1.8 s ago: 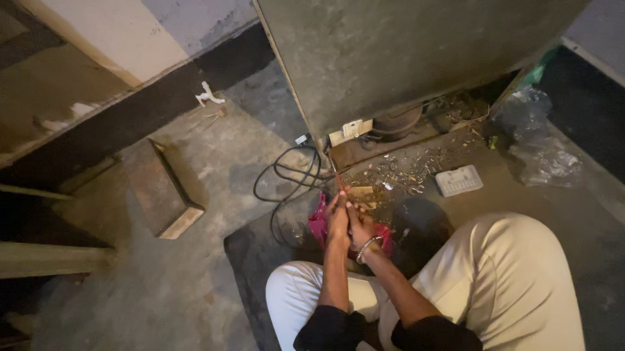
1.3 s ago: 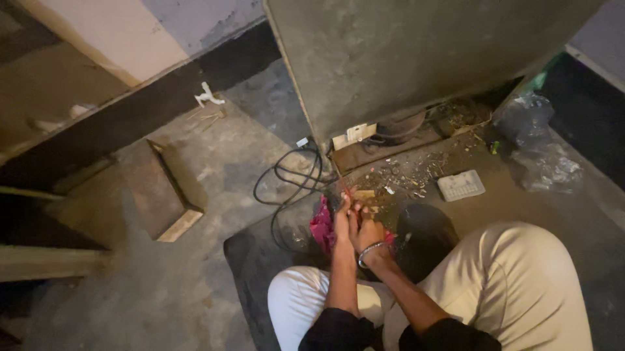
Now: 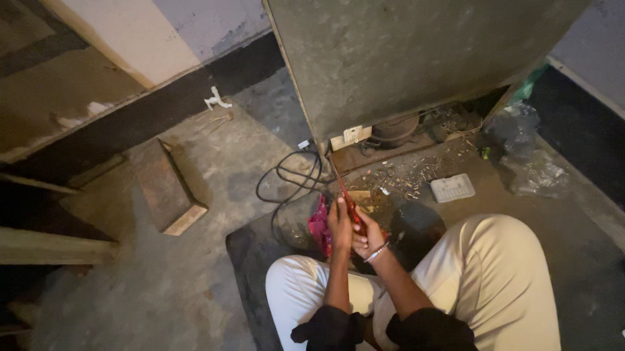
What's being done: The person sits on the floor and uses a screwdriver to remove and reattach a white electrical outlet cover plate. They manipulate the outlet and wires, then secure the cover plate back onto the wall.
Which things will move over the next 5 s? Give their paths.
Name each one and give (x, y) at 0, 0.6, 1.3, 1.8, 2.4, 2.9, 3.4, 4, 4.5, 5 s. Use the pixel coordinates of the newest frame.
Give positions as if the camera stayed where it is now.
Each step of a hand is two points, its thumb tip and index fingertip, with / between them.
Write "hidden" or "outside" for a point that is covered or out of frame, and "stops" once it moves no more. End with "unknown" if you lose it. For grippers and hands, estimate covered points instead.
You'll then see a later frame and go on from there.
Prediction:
left hand: (340, 198)/(348, 200) (343, 201)/(353, 203) (345, 201)/(347, 197) (347, 202)/(349, 195) (347, 205)/(343, 195) (349, 200)/(347, 191) (349, 200)/(345, 189) (350, 198)/(347, 190) (342, 195)/(345, 188) (340, 190)/(353, 188)
right hand: (360, 208)/(355, 217) (353, 210)/(349, 201) (357, 209)/(355, 207) (358, 211)/(358, 210) (356, 213)/(356, 210) (358, 211)/(358, 210) (358, 210)/(357, 207) (359, 208)/(355, 209) (354, 200)/(353, 204) (347, 203)/(355, 192)

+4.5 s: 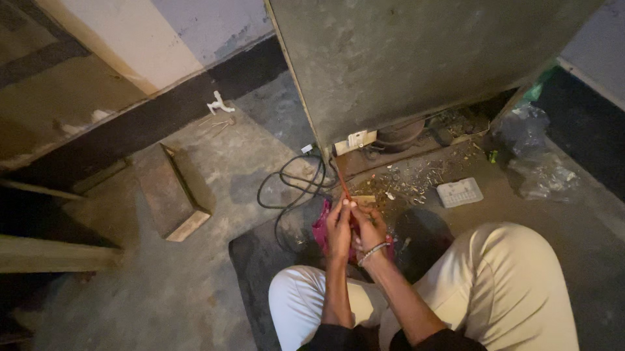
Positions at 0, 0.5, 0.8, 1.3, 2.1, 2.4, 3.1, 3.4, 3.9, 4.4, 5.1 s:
red-handled screwdriver: (348, 196) (353, 195) (353, 197) (350, 200) (348, 200) (347, 202) (347, 209) (346, 210) (345, 206) stops
left hand: (345, 204)/(348, 195) (343, 198)/(356, 195) (339, 203)/(355, 197) (337, 202)/(349, 190) (330, 200)/(352, 188) (336, 202)/(350, 191) (337, 203)/(344, 191) (340, 204)/(344, 192) stops
right hand: (357, 209)/(356, 213) (351, 213)/(359, 200) (361, 206)/(353, 209) (358, 210)/(351, 214) (360, 213)/(347, 220) (349, 218)/(350, 217) (357, 218)/(347, 220) (344, 221)/(348, 213) (355, 219)/(348, 222) (353, 218)/(346, 224) (348, 221)/(348, 222)

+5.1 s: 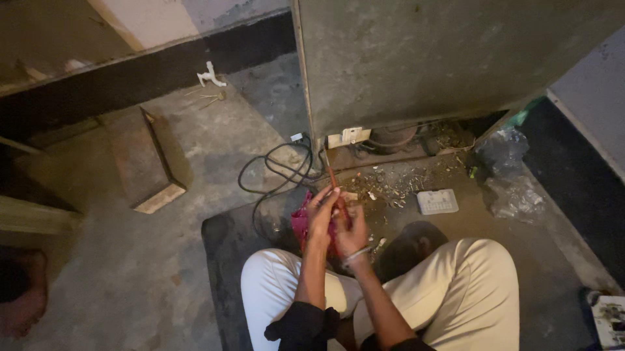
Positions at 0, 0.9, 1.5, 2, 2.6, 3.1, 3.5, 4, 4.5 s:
left hand: (338, 192)/(338, 186) (337, 191)/(336, 184) (329, 192)/(339, 188) (328, 187)/(343, 187) (323, 190)/(335, 184) (322, 191)/(334, 183) (327, 190)/(337, 181) (322, 189)/(331, 180) (317, 187)/(326, 178)
right hand: (341, 210)/(340, 212) (337, 211)/(351, 205) (347, 206)/(337, 208) (348, 200)/(336, 206) (347, 205)/(334, 207) (351, 201)/(339, 211) (343, 204)/(347, 210) stops

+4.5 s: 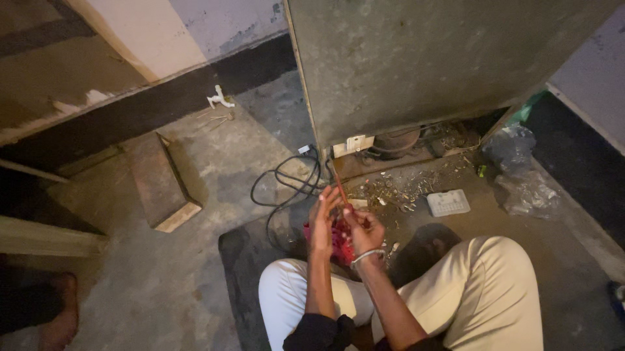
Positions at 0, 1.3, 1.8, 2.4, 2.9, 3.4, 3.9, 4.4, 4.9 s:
red-handled screwdriver: (346, 201) (341, 193) (345, 195) (344, 192) (348, 191) (349, 197) (348, 194) (347, 204) (346, 253)
left hand: (321, 196)/(330, 186) (344, 190)/(346, 189) (344, 189)/(342, 185) (343, 189)/(351, 186) (346, 188)/(346, 182) (348, 193)/(354, 189) (344, 192)/(352, 192) (345, 189)/(353, 186) (343, 236)/(349, 230)
right hand: (348, 211)/(350, 211) (343, 216)/(346, 202) (352, 209)/(347, 203) (344, 212)/(346, 197) (358, 207)/(352, 197) (360, 205)/(354, 197) (357, 206)/(354, 202) (356, 212)/(350, 214) (360, 264)/(356, 270)

